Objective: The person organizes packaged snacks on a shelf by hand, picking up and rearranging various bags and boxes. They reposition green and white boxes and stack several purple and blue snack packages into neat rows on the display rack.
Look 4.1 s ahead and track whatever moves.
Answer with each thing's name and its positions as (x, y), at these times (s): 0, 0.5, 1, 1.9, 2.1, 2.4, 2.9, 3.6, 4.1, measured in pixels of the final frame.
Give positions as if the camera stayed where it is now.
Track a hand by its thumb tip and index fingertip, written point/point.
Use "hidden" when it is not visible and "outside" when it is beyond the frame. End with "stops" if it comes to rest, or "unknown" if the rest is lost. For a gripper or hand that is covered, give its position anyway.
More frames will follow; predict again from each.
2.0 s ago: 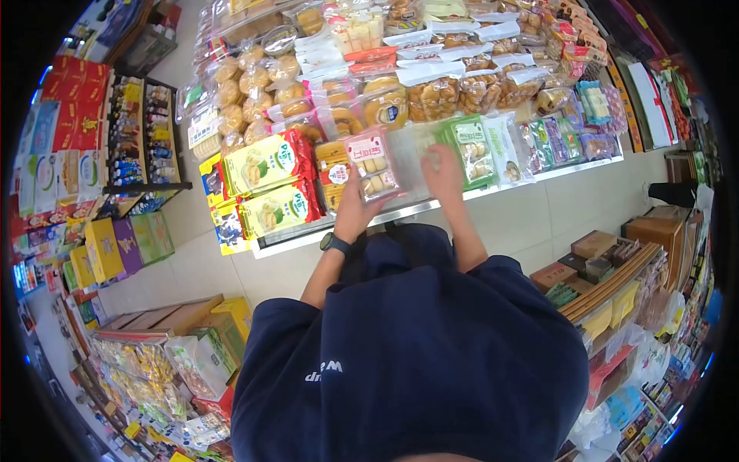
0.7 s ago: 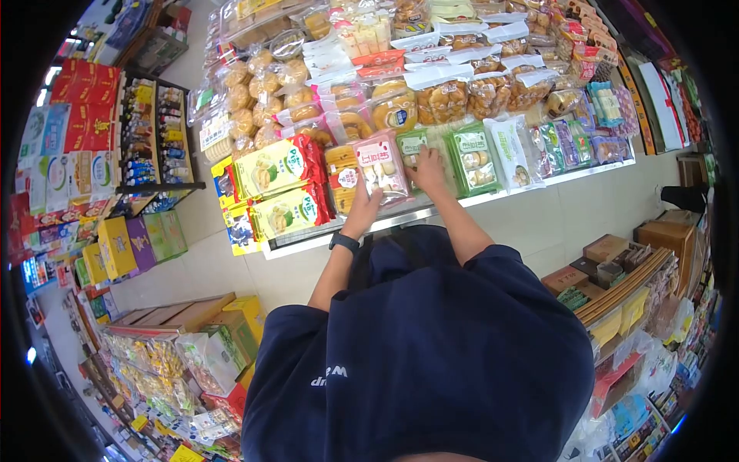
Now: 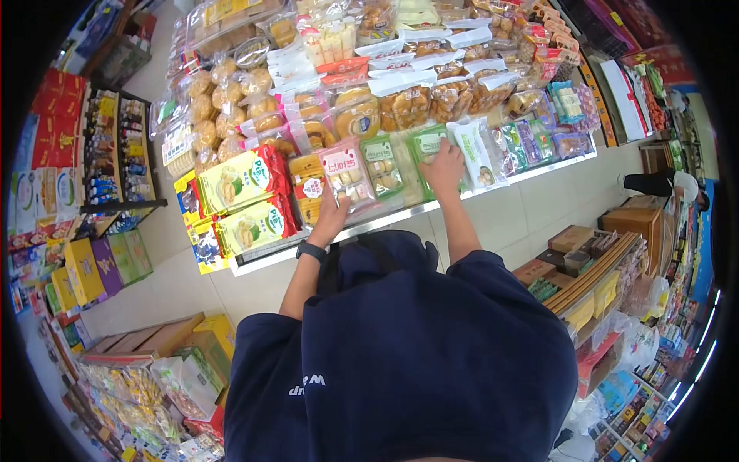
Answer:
green pastry box: (438, 159) (383, 164) (384, 165) hidden hidden hidden hidden hidden hidden
green pastry box: hidden (435, 165) (435, 163) (388, 164) (386, 166) (386, 166) (386, 166) hidden hidden
green pastry box: hidden hidden hidden (433, 166) (433, 166) (431, 163) (402, 149) (382, 160) (385, 164)
left hand: (347, 198)/(334, 176) (348, 198)/(334, 179) (348, 199)/(332, 178) (349, 198)/(333, 177) (350, 197)/(334, 178) (349, 198)/(332, 178) (349, 199)/(331, 178) (353, 196)/(328, 178) (343, 198)/(321, 189)
right hand: (422, 165)/(445, 139) (370, 173)/(390, 145) (419, 170)/(439, 146) (373, 180)/(391, 154) (384, 172)/(399, 155) (423, 178)/(442, 159) (392, 174)/(416, 146) (369, 183)/(383, 156) (468, 163)/(496, 138)

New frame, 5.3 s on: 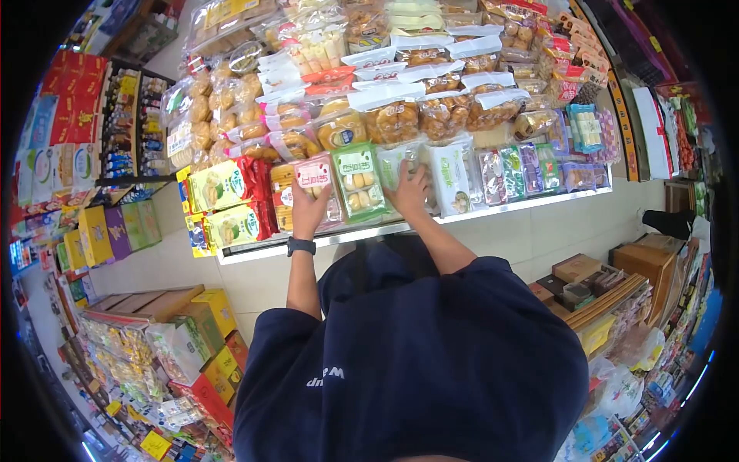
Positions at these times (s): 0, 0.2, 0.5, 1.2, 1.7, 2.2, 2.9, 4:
white snack bag: (455, 176) (455, 176) (455, 176) (409, 169) (403, 172) (399, 178) (399, 178) hidden
white snack bag: hidden hidden hidden (456, 177) (456, 177) (453, 175) (429, 170) (401, 175)
left hand: (328, 188)/(296, 177) (330, 187)/(299, 175) (329, 187)/(300, 177) (326, 183)/(301, 175) (326, 183)/(298, 176) (325, 184)/(301, 176) (327, 186)/(304, 176) (325, 192)/(292, 191)
right hand: (385, 189)/(405, 161) (386, 183)/(401, 160) (417, 179)/(438, 151) (390, 185)/(420, 147) (388, 190)/(407, 161) (437, 192)/(462, 166) (412, 188)/(445, 154) (439, 202)/(443, 176)

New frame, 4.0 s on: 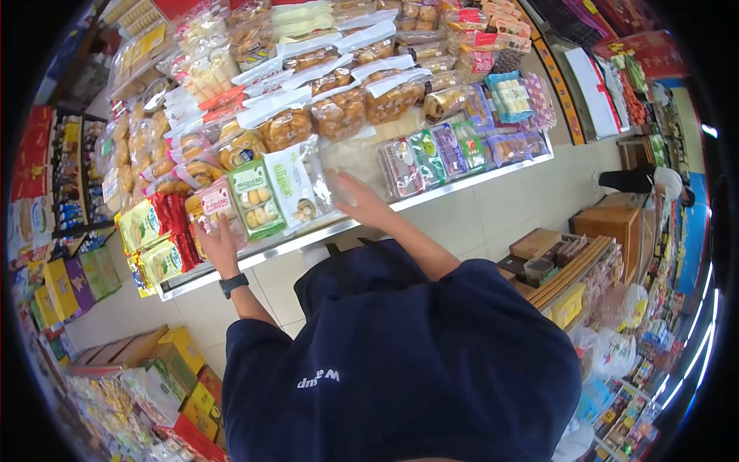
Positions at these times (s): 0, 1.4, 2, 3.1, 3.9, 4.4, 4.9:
clear red-label snack pack: (400, 169) (404, 160) (354, 165) (346, 174) hidden hidden hidden
clear red-label snack pack: hidden hidden (401, 166) (399, 162) (344, 170) stops
clear red-label snack pack: hidden hidden hidden hidden (396, 165) (395, 164) (377, 156)
left hand: (224, 215)/(198, 220) (420, 170)/(383, 145) (373, 167)/(339, 149) (414, 166)/(383, 144) (359, 172)/(329, 157) (406, 165)/(381, 142) (402, 159)/(370, 138)
right hand: (339, 204)/(340, 176) (480, 173)/(475, 185) stops

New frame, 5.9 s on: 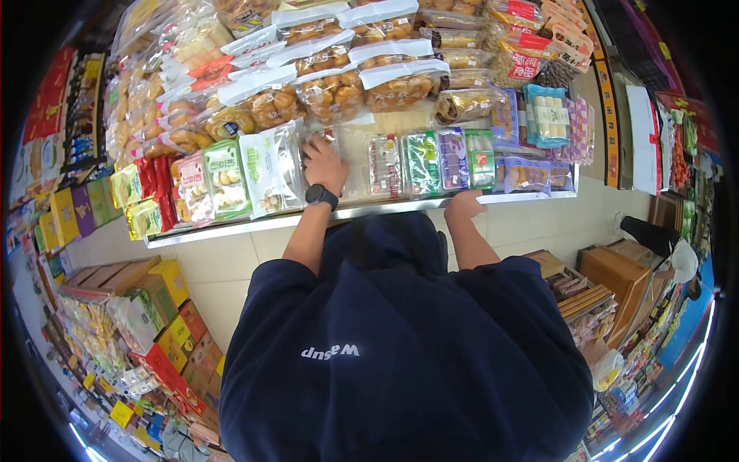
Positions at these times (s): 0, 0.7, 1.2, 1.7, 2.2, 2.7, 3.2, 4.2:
clear red-label snack pack: (386, 165) (383, 165) (384, 164) (384, 163) (383, 164) (383, 164) (376, 160) (369, 159)
left hand: (342, 160)/(313, 137) (398, 173)/(371, 147) (400, 175)/(371, 148) (396, 175)/(371, 147) (394, 175)/(371, 146) (397, 174)/(370, 145) (380, 161)/(373, 145) (351, 152)/(379, 141)

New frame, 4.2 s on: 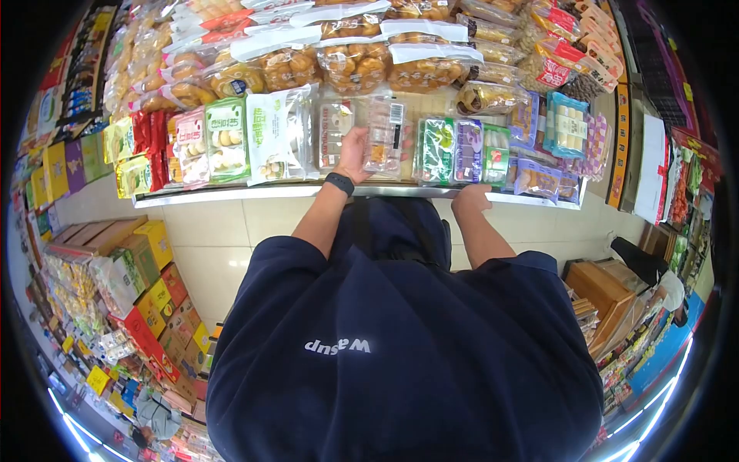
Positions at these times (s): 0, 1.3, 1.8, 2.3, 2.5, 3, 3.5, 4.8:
clear red-label snack pack: (385, 136) (334, 132) stops
dark green snack pack: (435, 150) (435, 150) (435, 150) (436, 145) (437, 145) (393, 123) (349, 131) (368, 135)
left hand: (367, 127)/(398, 120) (352, 135)/(321, 113) (421, 146)/(396, 109) (456, 159)/(433, 139) (456, 159)/(433, 137) (412, 142)/(392, 124) (371, 144)/(352, 125) (379, 136)/(371, 128)

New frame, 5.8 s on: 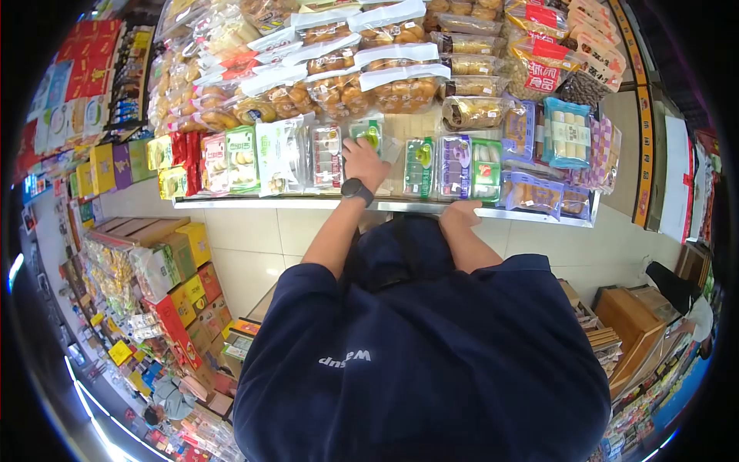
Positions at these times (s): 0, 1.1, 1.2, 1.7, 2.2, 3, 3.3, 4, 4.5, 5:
dark green snack pack: (419, 167) (420, 165) (420, 164) (406, 153) (362, 155) stops
purple snack pack: (455, 166) (455, 166) (455, 166) (455, 166) (455, 166) (455, 166) (455, 166) (454, 164) (452, 165) (395, 162)
left hand: (387, 164)/(362, 148) (435, 178)/(411, 160) (432, 178)/(408, 160) (421, 171)/(398, 152) (382, 166)/(357, 155) (381, 179)/(377, 160) (398, 179)/(388, 154) (471, 176)/(447, 157) (462, 177)/(439, 155) (409, 169)/(392, 153)
right hand: (481, 203)/(475, 217) (480, 203)/(476, 217) (480, 204)/(473, 217) (480, 203)/(473, 216) (480, 203)/(474, 216) (481, 202)/(473, 216) (481, 201)/(478, 213) (521, 209)/(512, 216) stops

